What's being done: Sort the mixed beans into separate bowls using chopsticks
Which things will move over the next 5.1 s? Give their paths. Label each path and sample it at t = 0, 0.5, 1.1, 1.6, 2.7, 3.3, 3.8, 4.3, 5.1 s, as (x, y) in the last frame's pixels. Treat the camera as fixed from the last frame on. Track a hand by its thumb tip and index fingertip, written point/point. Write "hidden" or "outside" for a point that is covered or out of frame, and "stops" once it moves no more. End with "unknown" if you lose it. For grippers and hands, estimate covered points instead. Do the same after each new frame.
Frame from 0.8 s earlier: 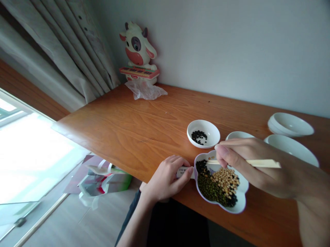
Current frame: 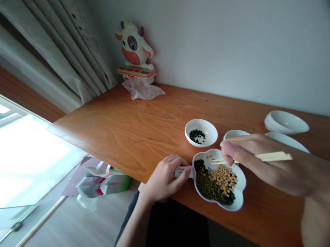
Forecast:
pair of wooden chopsticks: (252, 158) (256, 153) (260, 149) hidden (248, 156) (248, 154) (245, 154) (248, 155) (243, 155)
right hand: (224, 150)/(235, 167) (232, 144)/(240, 163) (233, 140)/(244, 160) unknown

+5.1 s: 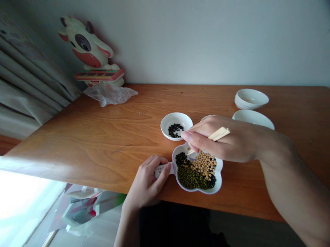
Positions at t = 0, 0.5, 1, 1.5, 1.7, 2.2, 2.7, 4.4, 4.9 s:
pair of wooden chopsticks: (208, 141) (214, 136) (206, 141) (200, 140) (199, 141) (202, 136) (205, 135) hidden (218, 135)
left hand: (170, 165)/(170, 170) (170, 166)/(170, 170) (169, 166)/(171, 166) (169, 170)/(171, 163) (166, 168)/(167, 163) (171, 153)/(166, 162) (169, 157)/(169, 156) (174, 150)/(166, 154) (174, 156)/(176, 153)
right hand: (183, 140)/(203, 154) (186, 133)/(205, 152) (182, 141)/(206, 153) (178, 140)/(203, 152) (177, 141)/(198, 153) (180, 137)/(199, 149) (185, 134)/(198, 146) unknown

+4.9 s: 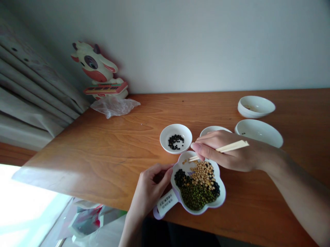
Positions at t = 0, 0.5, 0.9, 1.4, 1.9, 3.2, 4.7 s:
pair of wooden chopsticks: (218, 151) (222, 148) (225, 148) (225, 148) (224, 150) (224, 153) (261, 122)
purple-rimmed flower-shaped dish with handle: (198, 184) (199, 181) (198, 181) (196, 177) stops
left hand: (174, 170)/(177, 166) (173, 165)/(175, 165) (177, 208)/(177, 188) (170, 181)/(175, 174) (164, 176)/(164, 166) (173, 179)/(171, 173) (173, 180)/(171, 174)
right hand: (195, 150)/(207, 161) (199, 147)/(213, 159) (200, 149)/(215, 160) (200, 146)/(216, 158) (199, 150)/(212, 163) (199, 151)/(211, 165) (269, 90)/(247, 132)

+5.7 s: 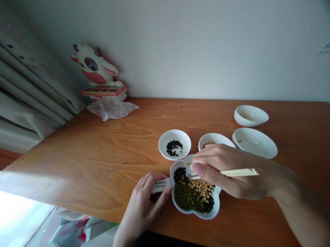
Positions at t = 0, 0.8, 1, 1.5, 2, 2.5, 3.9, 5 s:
pair of wooden chopsticks: (224, 174) (223, 174) (223, 174) (223, 171) (222, 173) (224, 171) (255, 203) (260, 168)
left hand: (169, 188)/(167, 181) (169, 188)/(168, 182) (170, 188)/(168, 182) (170, 188)/(168, 182) (170, 188)/(169, 182) (170, 188)/(169, 182) (164, 184)/(166, 180) (162, 160)/(154, 170)
right hand: (193, 171)/(212, 183) (192, 172)/(212, 182) (192, 171)/(211, 182) (193, 168)/(210, 180) (192, 173)/(208, 183) (193, 167)/(210, 181) (277, 195)/(255, 200) (260, 135)/(234, 163)

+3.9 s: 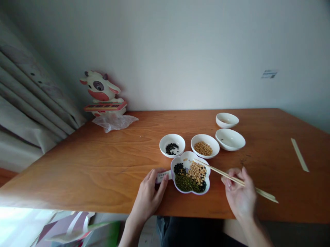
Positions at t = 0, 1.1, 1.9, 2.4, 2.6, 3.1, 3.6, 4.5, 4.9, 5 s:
pair of wooden chopsticks: (235, 180) (224, 145) (231, 157) (227, 162) (228, 167) (228, 169) stops
left hand: (167, 178)/(168, 176) (165, 157)/(158, 167) (172, 168)/(161, 174) stops
right hand: (245, 170)/(235, 179) (221, 126)/(213, 147) (224, 142)/(215, 159) (216, 148)/(209, 161) (224, 153)/(213, 168) (235, 157)/(218, 174) (229, 157)/(216, 174) (213, 160)/(214, 172) (212, 159)/(212, 171) (215, 157)/(211, 169)

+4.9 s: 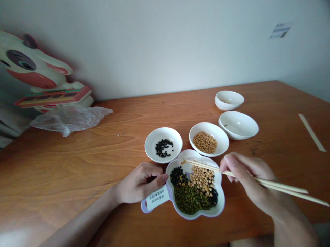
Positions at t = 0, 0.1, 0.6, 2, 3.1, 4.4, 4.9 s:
pair of wooden chopsticks: (250, 179) (252, 178) (256, 183) (245, 190) (252, 186) (250, 185) (249, 184)
right hand: (225, 161)/(224, 176) (230, 158)/(223, 175) (256, 163)/(248, 184) (227, 171)/(222, 188) (277, 172)/(236, 189) (257, 167)/(228, 186) (267, 166)/(229, 186)

